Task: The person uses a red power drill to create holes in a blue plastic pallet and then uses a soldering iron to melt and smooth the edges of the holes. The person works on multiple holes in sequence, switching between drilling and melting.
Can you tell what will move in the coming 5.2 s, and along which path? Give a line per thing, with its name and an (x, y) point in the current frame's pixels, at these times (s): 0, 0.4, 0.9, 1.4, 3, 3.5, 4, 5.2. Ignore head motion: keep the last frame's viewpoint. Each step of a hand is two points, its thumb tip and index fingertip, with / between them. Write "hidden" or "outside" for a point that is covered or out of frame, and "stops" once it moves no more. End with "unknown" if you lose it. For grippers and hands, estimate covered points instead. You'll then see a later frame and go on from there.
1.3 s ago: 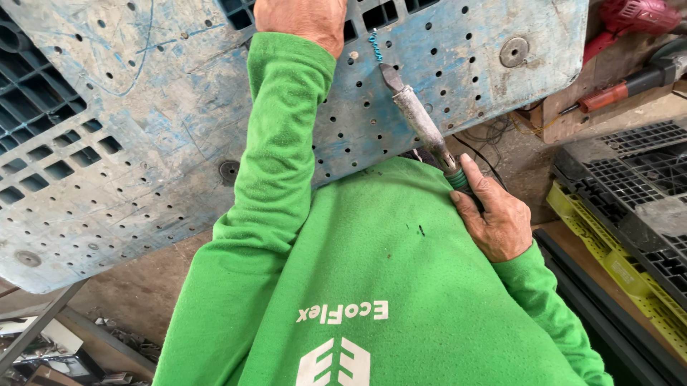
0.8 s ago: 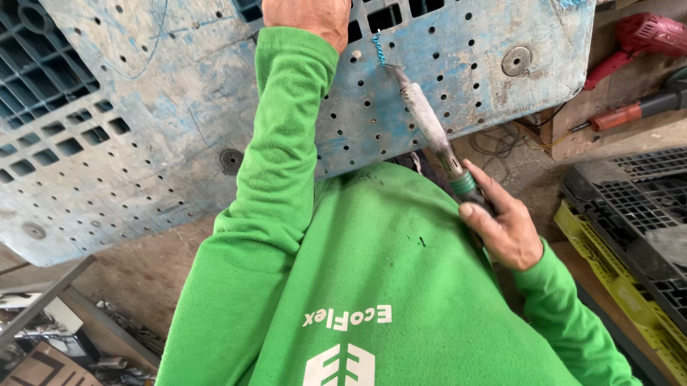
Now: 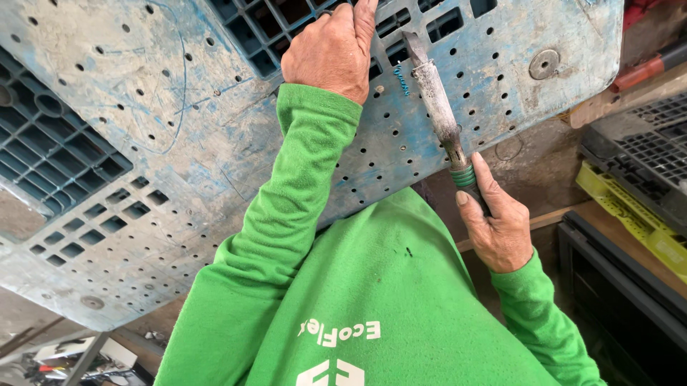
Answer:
soldering iron with green and black handle: (452, 142) (448, 141) (442, 139) (444, 142) (481, 121) (470, 100) (469, 136) (427, 153)
left hand: (372, 3)/(350, 28) (380, 3)/(353, 44) outside/(356, 35) outside/(352, 38) unknown
right hand: (461, 195)/(476, 154) (455, 195)/(474, 149) (445, 190)/(467, 147) (448, 194)/(468, 156) (499, 191)/(512, 135) (499, 166)/(507, 105) (491, 201)/(466, 164) (458, 204)/(438, 162)

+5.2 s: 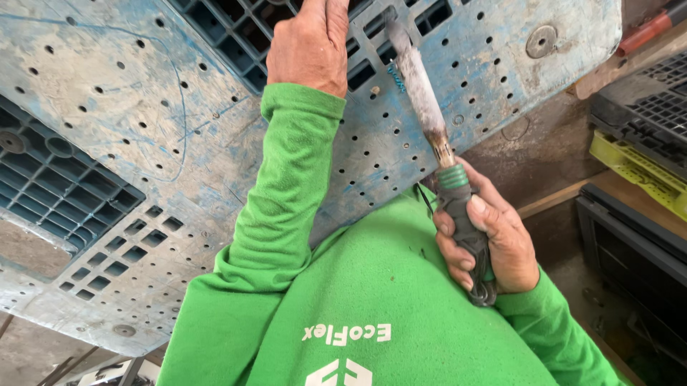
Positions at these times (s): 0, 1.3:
right hand: (479, 204)/(454, 160) (459, 212)/(472, 152)

